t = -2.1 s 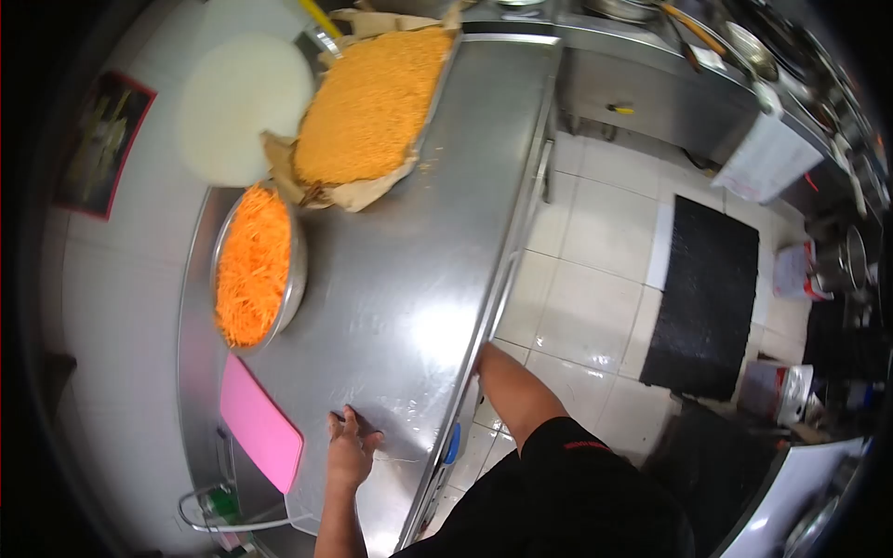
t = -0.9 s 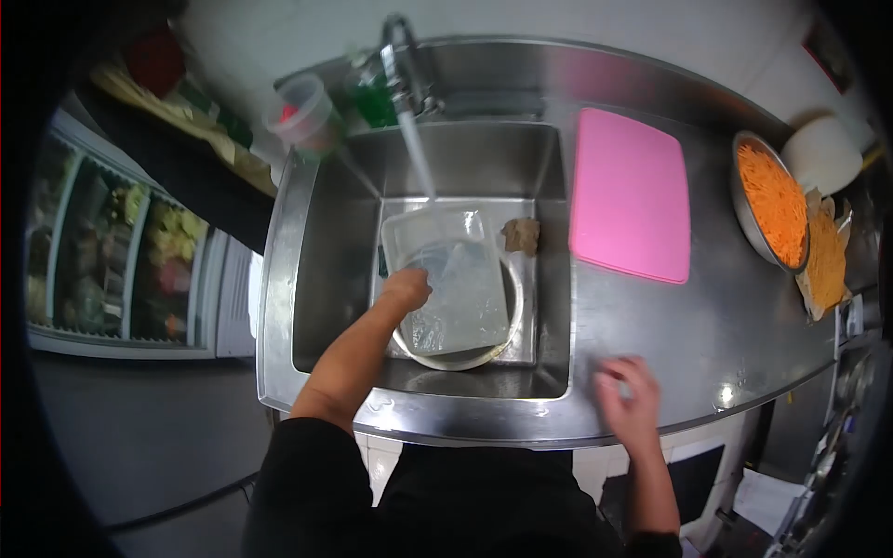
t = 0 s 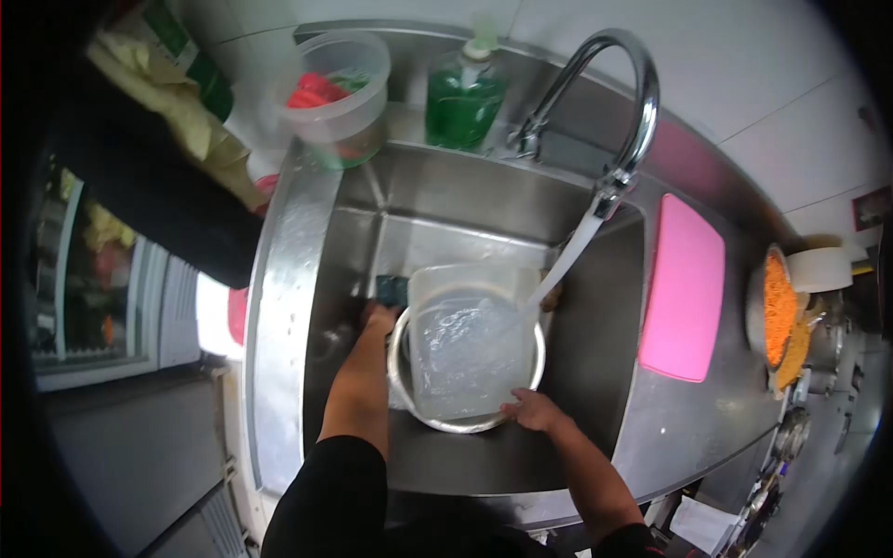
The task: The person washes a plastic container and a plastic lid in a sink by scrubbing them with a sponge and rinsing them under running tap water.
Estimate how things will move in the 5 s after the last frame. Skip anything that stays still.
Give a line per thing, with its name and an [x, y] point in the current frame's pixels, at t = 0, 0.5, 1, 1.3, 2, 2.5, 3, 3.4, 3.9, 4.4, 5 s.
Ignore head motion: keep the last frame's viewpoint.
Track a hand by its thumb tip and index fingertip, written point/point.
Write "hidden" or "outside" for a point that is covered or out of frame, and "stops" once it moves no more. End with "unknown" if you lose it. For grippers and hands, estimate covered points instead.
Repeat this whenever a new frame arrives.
clear plastic container: [472, 342] [468, 355] [471, 339] [466, 335] [487, 346] [446, 346] [391, 379] [367, 374] [349, 367] [328, 358] [439, 324]
blue-green sponge: [391, 290] [419, 266] [551, 371] [557, 403] [571, 407] [520, 297] [508, 322] [389, 186] [359, 105] [342, 59] [357, 290]
left hand: [397, 305]/[375, 302] [420, 291]/[407, 280] [522, 377]/[500, 362] [534, 357]/[515, 349] [484, 361]/[482, 355] [500, 367]/[491, 362] [400, 355]/[384, 254] [390, 378]/[358, 287] unknown
right hand: [502, 407]/[515, 394] [460, 321]/[470, 307] [553, 361]/[558, 355] [559, 402]/[564, 394] [594, 397]/[579, 377] [485, 324]/[544, 275] [483, 334]/[490, 297] [333, 226]/[387, 154] [362, 104]/[366, 87] [344, 40]/[365, 36] [396, 385]/[395, 365]

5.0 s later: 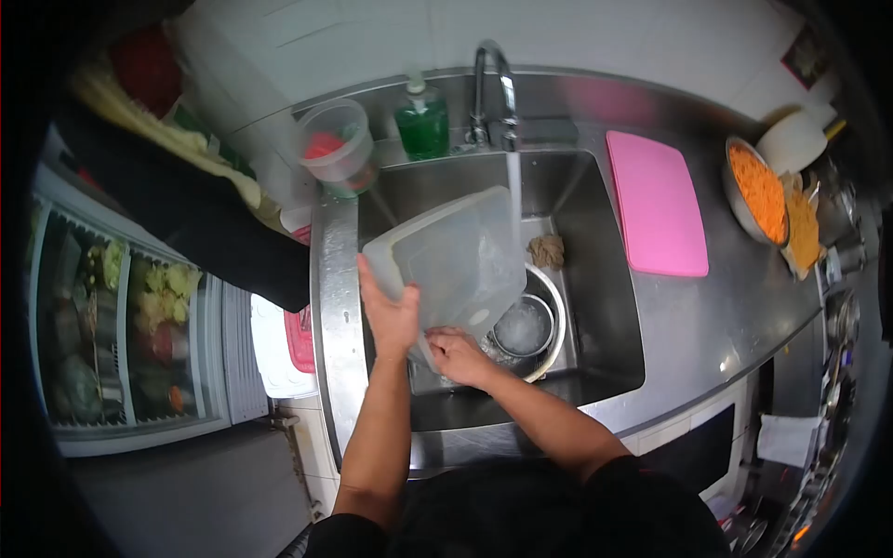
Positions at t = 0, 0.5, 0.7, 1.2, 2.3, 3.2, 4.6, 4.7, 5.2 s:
clear plastic container: [449, 268] [460, 309] [464, 302] [462, 275] [474, 278] [467, 308] [474, 321] [472, 322] [466, 309]
blue-green sponge: [388, 267] [442, 379] [475, 352] hidden [488, 344] [461, 358] [453, 274] [466, 264] [442, 252]
left hand: [408, 290]/[357, 259] [406, 297]/[369, 271] [410, 286]/[375, 265] [454, 320]/[406, 307] [439, 316]/[412, 298] [428, 335]/[390, 310] [434, 350]/[398, 312] [436, 353]/[397, 311] [442, 339]/[404, 283]
right hand: [437, 340]/[433, 325] [447, 384]/[436, 363] [489, 364]/[478, 347] [446, 355]/[445, 339] [493, 366]/[487, 345] [459, 377]/[460, 358] [449, 289]/[458, 267] [463, 274]/[474, 258] [462, 239]/[445, 239]

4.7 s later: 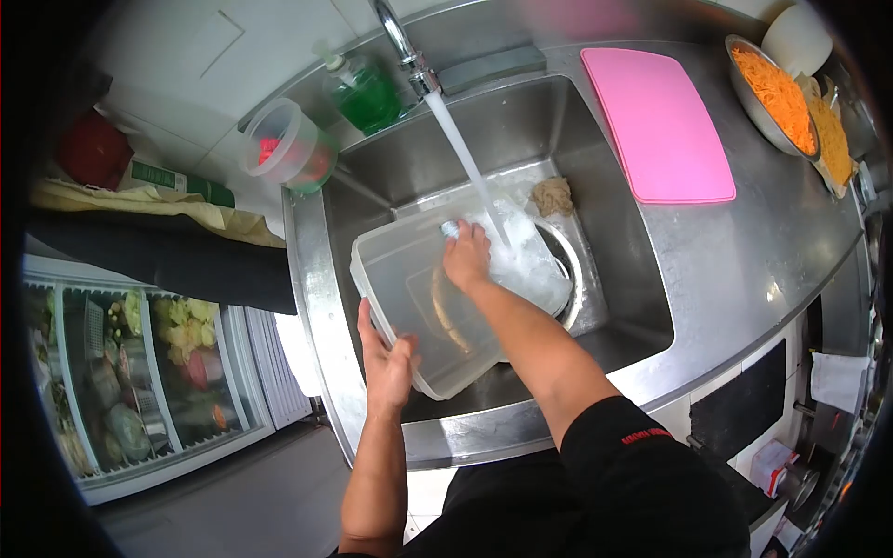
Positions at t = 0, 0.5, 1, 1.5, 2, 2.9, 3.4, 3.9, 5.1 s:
clear plastic container: [449, 297] [440, 284] [434, 286] [414, 292] [422, 290] [494, 269] [483, 301] [450, 297] [485, 307]
blue-green sponge: [451, 230] [413, 224] [450, 217] [473, 253] [495, 254] [507, 257] [498, 275] [448, 249] [483, 285]
left hand: [410, 339]/[367, 299] [418, 322]/[365, 269] [416, 334]/[369, 279] [367, 344]/[323, 289] [381, 332]/[339, 279] [407, 157]/[412, 153] [481, 242]/[482, 211] [448, 283]/[434, 280] [474, 315]/[465, 319]
right hand: [448, 241]/[460, 221] [431, 205]/[415, 209] [465, 195]/[454, 198] [487, 265]/[470, 256] [499, 261]/[504, 243] [498, 271]/[504, 248] [488, 297]/[478, 273] [450, 281]/[435, 237] [487, 280]/[485, 263]

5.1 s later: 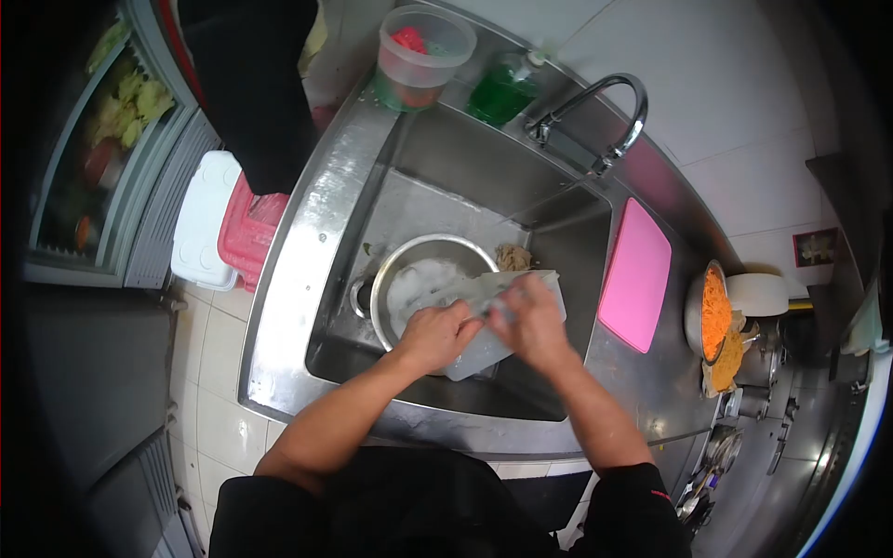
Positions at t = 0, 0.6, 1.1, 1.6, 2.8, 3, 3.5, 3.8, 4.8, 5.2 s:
clear plastic container: [488, 324] [495, 302] [477, 296] [473, 313] [460, 304] [466, 304] [467, 301] [468, 299] [455, 280] [451, 279]
blue-green sponge: [500, 307] [485, 305] [497, 265] [451, 308] [500, 267] [472, 280] [461, 292] [518, 271] [435, 323] [434, 323]
left hand: [477, 324]/[461, 322] [467, 284]/[448, 292] [460, 272]/[443, 282] [440, 300]/[411, 311] [431, 300]/[407, 315] [429, 298]/[408, 315] [429, 297]/[405, 314] [429, 303]/[406, 321] [419, 359]/[412, 339] [416, 359]/[416, 337]
right hand: [505, 306]/[514, 293] [484, 306]/[496, 287] [495, 277]/[506, 257] [453, 314]/[468, 296] [492, 279]/[499, 263] [468, 293]/[474, 274] [459, 300]/[477, 281] [509, 275]/[519, 275] [442, 321]/[443, 304] [436, 329]/[437, 312]

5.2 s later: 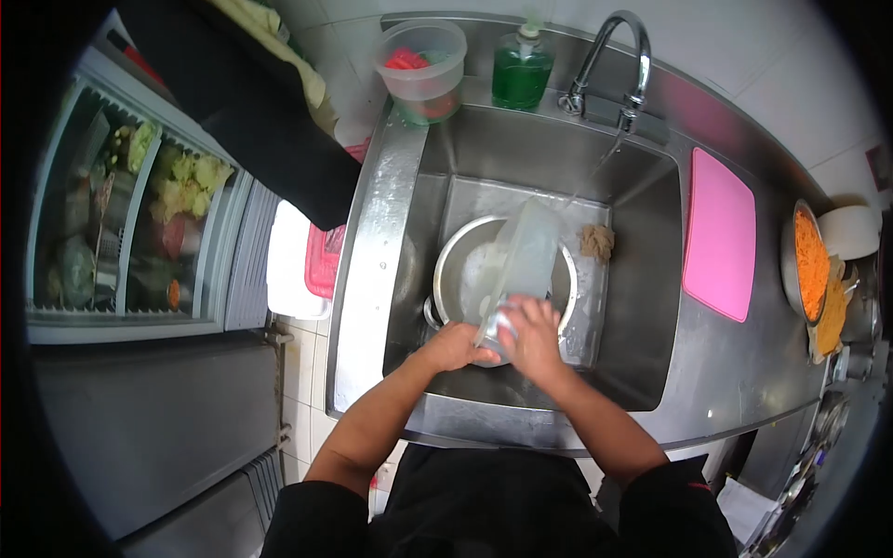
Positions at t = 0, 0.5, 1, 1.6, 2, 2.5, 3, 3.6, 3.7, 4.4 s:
clear plastic container: [519, 275] [510, 283] [493, 302] [491, 296] [491, 290] [491, 292] [501, 289] [500, 278] [507, 275] [514, 278]
blue-green sponge: [502, 322] [487, 325] [524, 293] [510, 301] [517, 295] [557, 278] [581, 234] [536, 235] [496, 281] [498, 288]
left hand: [493, 359]/[493, 338] [486, 347]/[488, 334] [497, 350]/[484, 330] [503, 346]/[486, 330] [506, 347]/[491, 343] [502, 346]/[494, 346] [497, 339]/[489, 342] [466, 309]/[463, 320] stops
right hand: [505, 328]/[504, 311] [485, 351]/[474, 332] [517, 298]/[516, 282] [504, 307]/[511, 287] [510, 298]/[522, 278] [550, 279]/[563, 268] [574, 237]/[587, 231] [531, 248]/[540, 229] [510, 278]/[518, 252] [503, 288]/[518, 259]

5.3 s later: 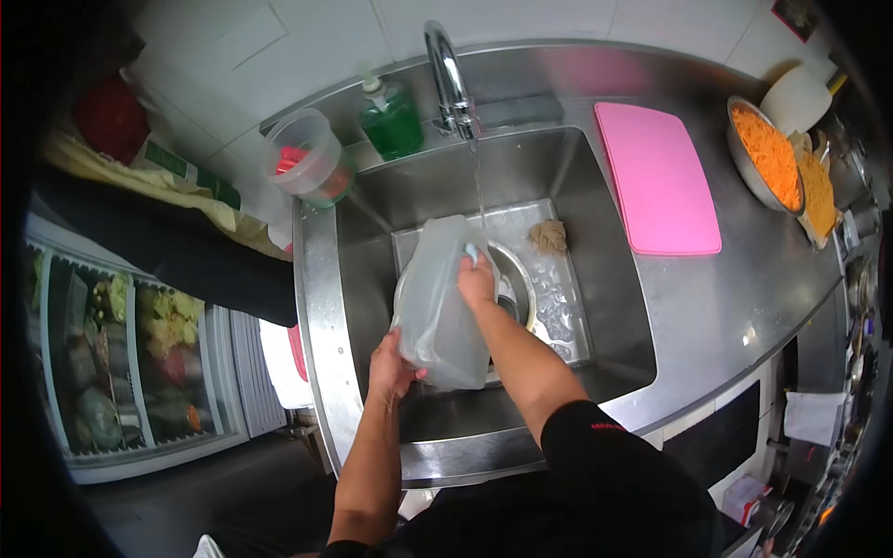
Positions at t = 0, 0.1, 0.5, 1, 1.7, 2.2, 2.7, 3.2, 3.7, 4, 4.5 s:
clear plastic container: [444, 303] [443, 298] [440, 304] [449, 294] [456, 273] [449, 270] [448, 273] [448, 327] [458, 306] [456, 291] [449, 296]
blue-green sponge: [470, 252] [484, 290] [446, 232] [522, 258] [440, 278] [421, 299] [424, 313] [460, 263] [454, 273] [423, 335] [471, 263]
left hand: [394, 327]/[409, 326] [390, 327]/[406, 324] [382, 337]/[402, 335] [407, 348]/[408, 336] [420, 304]/[427, 331] [404, 291]/[421, 319] [399, 291]/[416, 313] [437, 299]/[429, 312] [427, 334]/[428, 358] [409, 318]/[415, 345] [400, 307]/[410, 328]
right hand: [462, 266]/[475, 257] [472, 294]/[486, 295] [435, 240]/[452, 225] [520, 230]/[498, 234] [448, 297]/[450, 261] [431, 307]/[430, 284] [434, 323]/[421, 304] [458, 271]/[469, 254] [458, 285]/[462, 264] [433, 343]/[424, 320] [455, 276]/[474, 255]

